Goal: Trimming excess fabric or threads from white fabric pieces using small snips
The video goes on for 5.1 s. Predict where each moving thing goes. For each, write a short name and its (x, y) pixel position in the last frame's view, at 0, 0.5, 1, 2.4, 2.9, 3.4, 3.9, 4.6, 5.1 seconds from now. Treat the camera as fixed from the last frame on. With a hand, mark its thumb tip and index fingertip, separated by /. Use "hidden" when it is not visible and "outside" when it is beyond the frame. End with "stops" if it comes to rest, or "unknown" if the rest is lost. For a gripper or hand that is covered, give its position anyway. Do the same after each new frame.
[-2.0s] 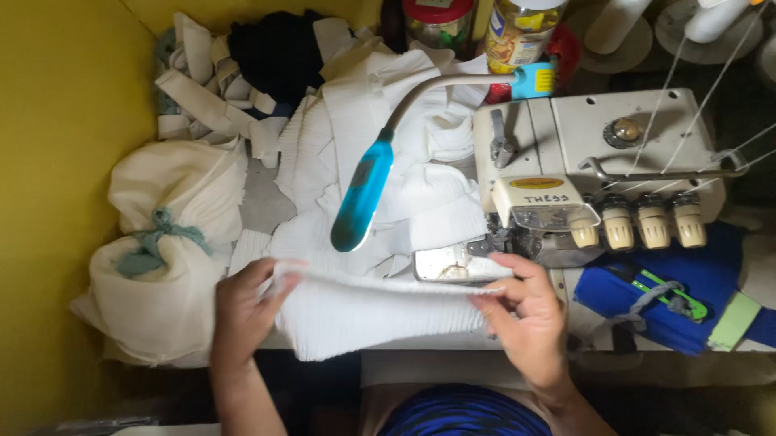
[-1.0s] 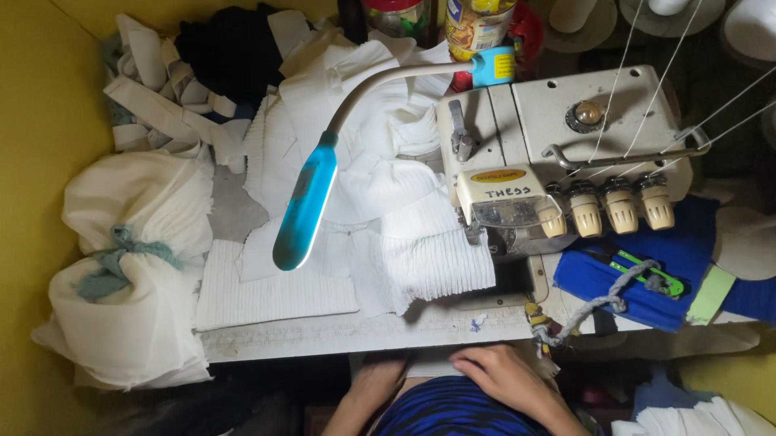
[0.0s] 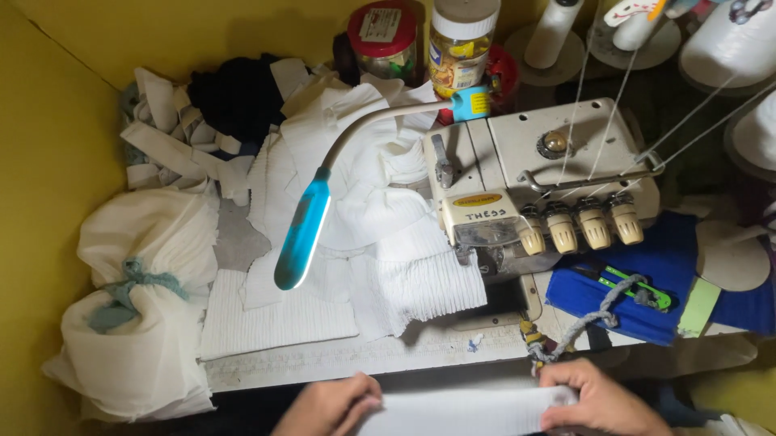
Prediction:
white ribbed fabric piece: (461, 412) (408, 280) (433, 287) (445, 287) (443, 282) (442, 293) (436, 281) (391, 243) (397, 184)
left hand: (379, 402)/(376, 402) (326, 263)/(278, 213) (418, 264)/(437, 255) (448, 266)/(434, 262) (438, 261)/(422, 266) (435, 278)/(428, 277) (436, 260)/(427, 253) (395, 314)/(389, 318) (334, 163)/(327, 131)
right hand: (536, 427)/(557, 410) (468, 295)/(458, 285) (488, 307)/(481, 300) (497, 294)/(469, 310) (463, 305)/(462, 314) (453, 323)/(460, 336) (465, 302)/(469, 318) (473, 342)/(502, 370) (452, 369)/(479, 392)

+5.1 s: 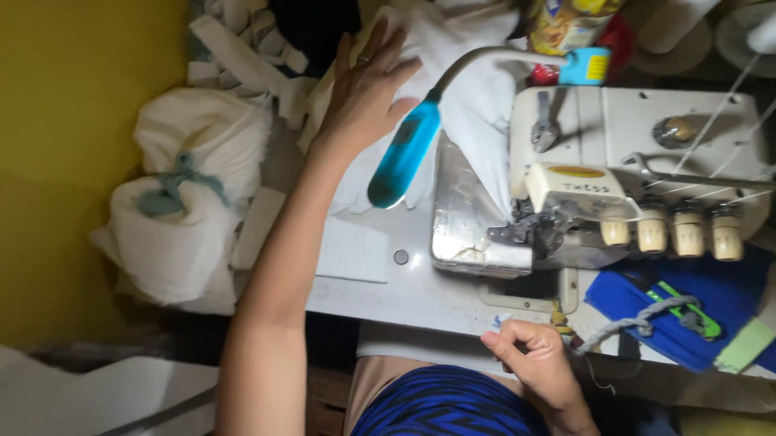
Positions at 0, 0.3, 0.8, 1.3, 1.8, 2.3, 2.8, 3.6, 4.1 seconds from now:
white ribbed fabric piece: (473, 139) (460, 183) stops
white ribbed fabric piece: (339, 252) (292, 236) (326, 238) (482, 249) (476, 249) (463, 257) (444, 289) (444, 315) (477, 247)
left hand: (415, 100)/(419, 62) (391, 222)/(362, 214) (332, 241)/(336, 242) (517, 316)/(515, 301) (496, 291)/(520, 248) (487, 368)/(468, 368) (429, 277)/(433, 265) (446, 332)/(434, 312) (451, 206)/(445, 193)
right hand: (484, 336)/(506, 365) (478, 341)/(503, 367) (486, 330)/(509, 357) (514, 293)/(501, 286) (509, 299)/(505, 295) (485, 367)/(475, 360) (479, 368)/(467, 355) (465, 318)/(462, 313) (516, 272)/(545, 244)

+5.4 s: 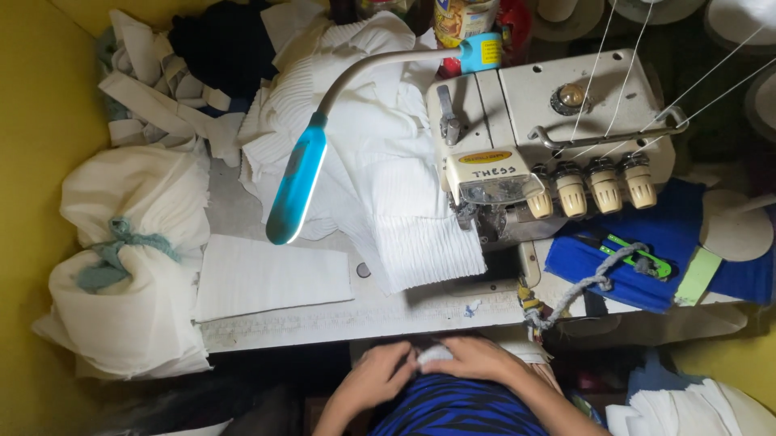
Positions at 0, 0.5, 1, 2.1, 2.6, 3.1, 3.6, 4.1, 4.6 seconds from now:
white ribbed fabric piece: (434, 356) (412, 315) (459, 297) (443, 254) (447, 262) (443, 249) (418, 199) (393, 200) (387, 159)
left hand: (415, 363)/(411, 365) (279, 294)/(269, 288) (437, 299)/(439, 296) (434, 238)/(422, 238) (435, 245)/(437, 243) (434, 227)/(450, 216) (420, 183)/(430, 183) (365, 260)/(371, 188) (360, 167)/(354, 136)
right hand: (422, 370)/(441, 362) (561, 317)/(554, 295) (494, 295)/(478, 257) (490, 266)/(478, 281) (470, 284)/(464, 309) (473, 266)/(473, 292) (471, 233)/(478, 273) (492, 317)/(510, 355) outside

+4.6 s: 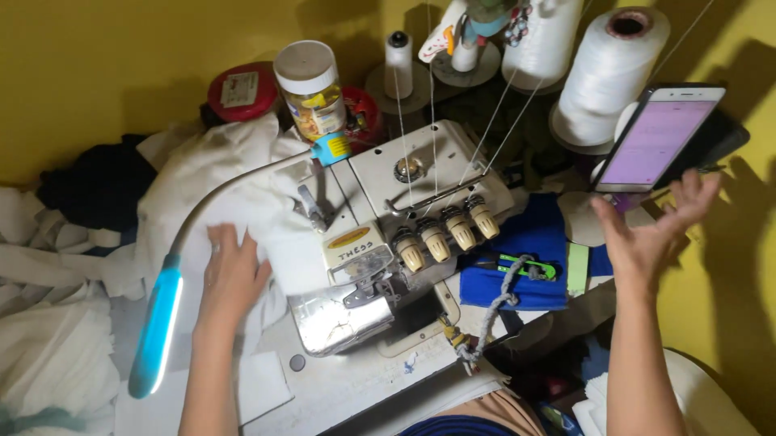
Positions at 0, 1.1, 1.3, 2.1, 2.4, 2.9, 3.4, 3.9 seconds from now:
white ribbed fabric piece: (285, 248) (310, 271) stops
white ribbed fabric piece: (255, 388) (255, 388) (255, 388) (255, 388) (255, 388) (227, 391) (210, 393) (283, 403)
left hand: (264, 262)/(250, 236) (281, 370)/(254, 349) (266, 393)/(246, 396) (247, 407)/(204, 404) (220, 383)/(184, 365) (204, 378)/(175, 364) (234, 405)/(238, 399) (141, 433)/(145, 418)
right hand: (599, 199)/(718, 178) (603, 177)/(730, 180) (618, 222)/(744, 237) outside outside outside outside/(252, 388) (321, 362)/(315, 337)

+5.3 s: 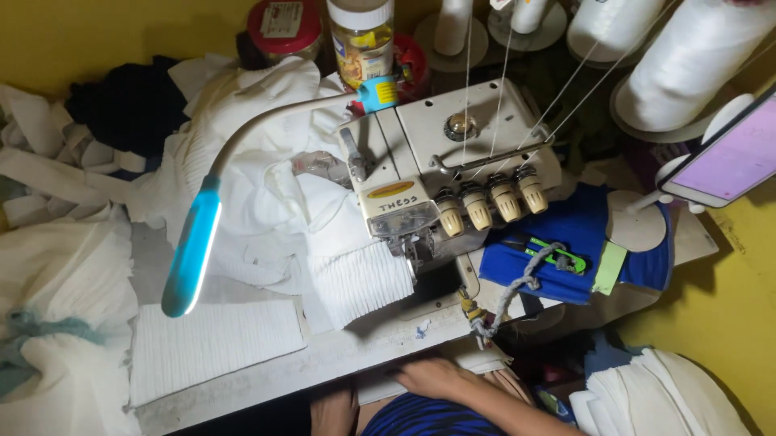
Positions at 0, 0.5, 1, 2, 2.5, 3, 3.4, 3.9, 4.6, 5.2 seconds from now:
white ribbed fabric piece: (378, 388) (382, 397) (403, 400) (375, 282) (375, 285) (370, 293) (363, 295) (374, 293) (366, 285) (330, 235)
right hand: (395, 376)/(408, 383) (377, 387)/(381, 375) (510, 383)/(521, 379) (424, 293)/(417, 318) (401, 299)/(399, 321) (399, 320)/(400, 330) (406, 312)/(405, 332) (403, 315)/(400, 326) (412, 299)/(414, 314) (412, 276)/(431, 309)

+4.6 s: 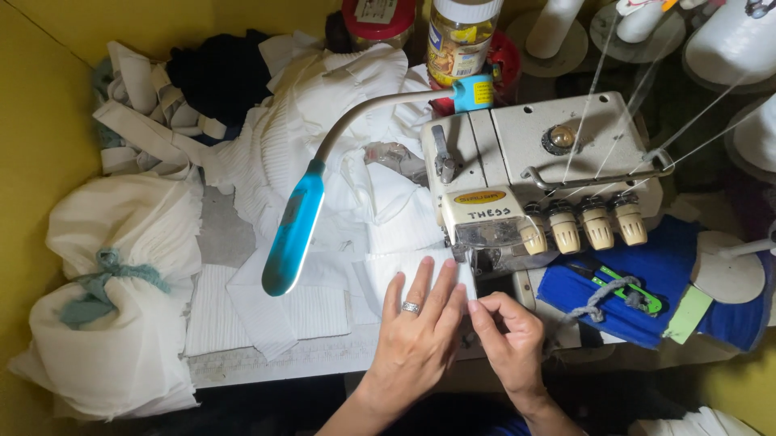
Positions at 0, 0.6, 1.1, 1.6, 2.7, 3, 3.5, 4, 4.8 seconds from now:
white ribbed fabric piece: (424, 281) (396, 225) (390, 202) (400, 226) stops
white ribbed fabric piece: (257, 315) (257, 315) (257, 315) (257, 315) (253, 314) (268, 310) (432, 292) (422, 279) (420, 281)
left hand: (457, 327)/(460, 286) (417, 268)/(430, 236) (264, 134)/(298, 102) (331, 319)/(309, 307) (314, 321)/(312, 322) (217, 307)/(216, 299) (435, 314)/(433, 281) (431, 307)/(445, 271) (393, 381)/(385, 393)
right hand: (473, 304)/(472, 319) (474, 280)/(490, 318) (478, 322)/(488, 357) (459, 348)/(473, 382) (329, 397)/(317, 338) (329, 395)/(315, 346) (480, 322)/(432, 306) (457, 317)/(446, 317) (441, 391)/(461, 394)

